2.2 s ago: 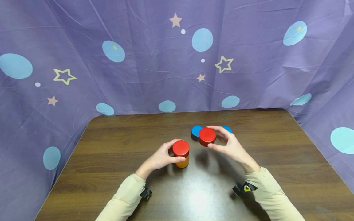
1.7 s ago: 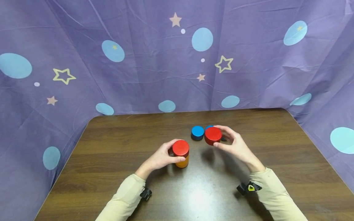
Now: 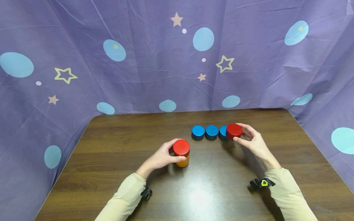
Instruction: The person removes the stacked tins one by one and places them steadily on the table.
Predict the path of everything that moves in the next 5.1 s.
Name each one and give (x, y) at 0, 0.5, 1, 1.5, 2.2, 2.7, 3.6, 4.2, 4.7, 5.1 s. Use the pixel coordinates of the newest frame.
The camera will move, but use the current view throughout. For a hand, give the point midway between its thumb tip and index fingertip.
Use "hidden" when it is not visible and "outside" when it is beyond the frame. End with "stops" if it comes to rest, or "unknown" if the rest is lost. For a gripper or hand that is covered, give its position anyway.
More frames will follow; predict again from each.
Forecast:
red round tin: (235, 132) (238, 131) (242, 130) (243, 131) (241, 134) stops
right hand: (232, 131) (235, 130) (239, 130) (239, 131) (238, 133) (238, 133) (240, 126) (233, 125) (226, 129) (214, 135)

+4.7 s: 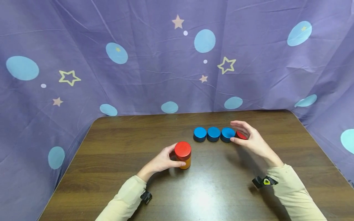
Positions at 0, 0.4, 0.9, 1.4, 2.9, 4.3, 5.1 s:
red round tin: (183, 152) (183, 152) (183, 152) (183, 152) (190, 148) (217, 143) (236, 141)
right hand: (228, 131) (215, 137) (203, 143) (188, 147) (185, 147) (212, 141) (232, 139)

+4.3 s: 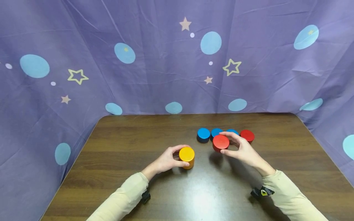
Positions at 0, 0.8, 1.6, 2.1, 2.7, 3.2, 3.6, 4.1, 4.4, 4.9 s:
red round tin: (221, 144) (240, 142) (254, 141) (262, 138) (266, 137) (264, 137) stops
right hand: (216, 142) (236, 141) (250, 140) (258, 137) (262, 136) (260, 136) (260, 138) (260, 135) (261, 131) (251, 134)

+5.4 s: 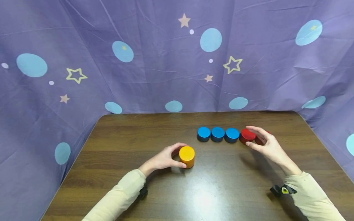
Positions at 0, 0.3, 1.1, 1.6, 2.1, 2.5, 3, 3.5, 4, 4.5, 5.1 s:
yellow round tin: (187, 155) (187, 155) (187, 155) (187, 155) (187, 155) (187, 155) (187, 155) (187, 155) (191, 153) (199, 152) (212, 148)
right hand: (243, 135) (236, 137) (223, 141) (212, 145) (201, 149) (191, 153) (184, 153) (183, 153) (188, 152) (195, 152) (208, 147)

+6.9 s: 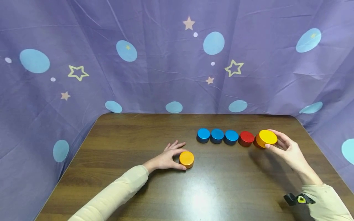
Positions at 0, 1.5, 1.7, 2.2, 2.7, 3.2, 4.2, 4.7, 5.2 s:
yellow round tin: (267, 139) (281, 137) (280, 138) (279, 141) stops
yellow round tin: (186, 160) (186, 160) (186, 160) (186, 160) (186, 160) (186, 160) (191, 150) (188, 136) (189, 134)
right hand: (263, 138) (278, 136) (277, 137) (275, 140) (274, 141) (281, 137) (277, 132) (273, 134) (269, 135)

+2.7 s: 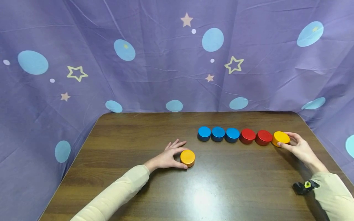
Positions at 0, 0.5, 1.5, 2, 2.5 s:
yellow round tin: (188, 158) (188, 158) (189, 149) (186, 136) (187, 133)
left hand: (185, 160) (185, 160) (186, 151) (184, 137) (184, 133)
right hand: (276, 138) (283, 135) (279, 129) (274, 131) (271, 132)

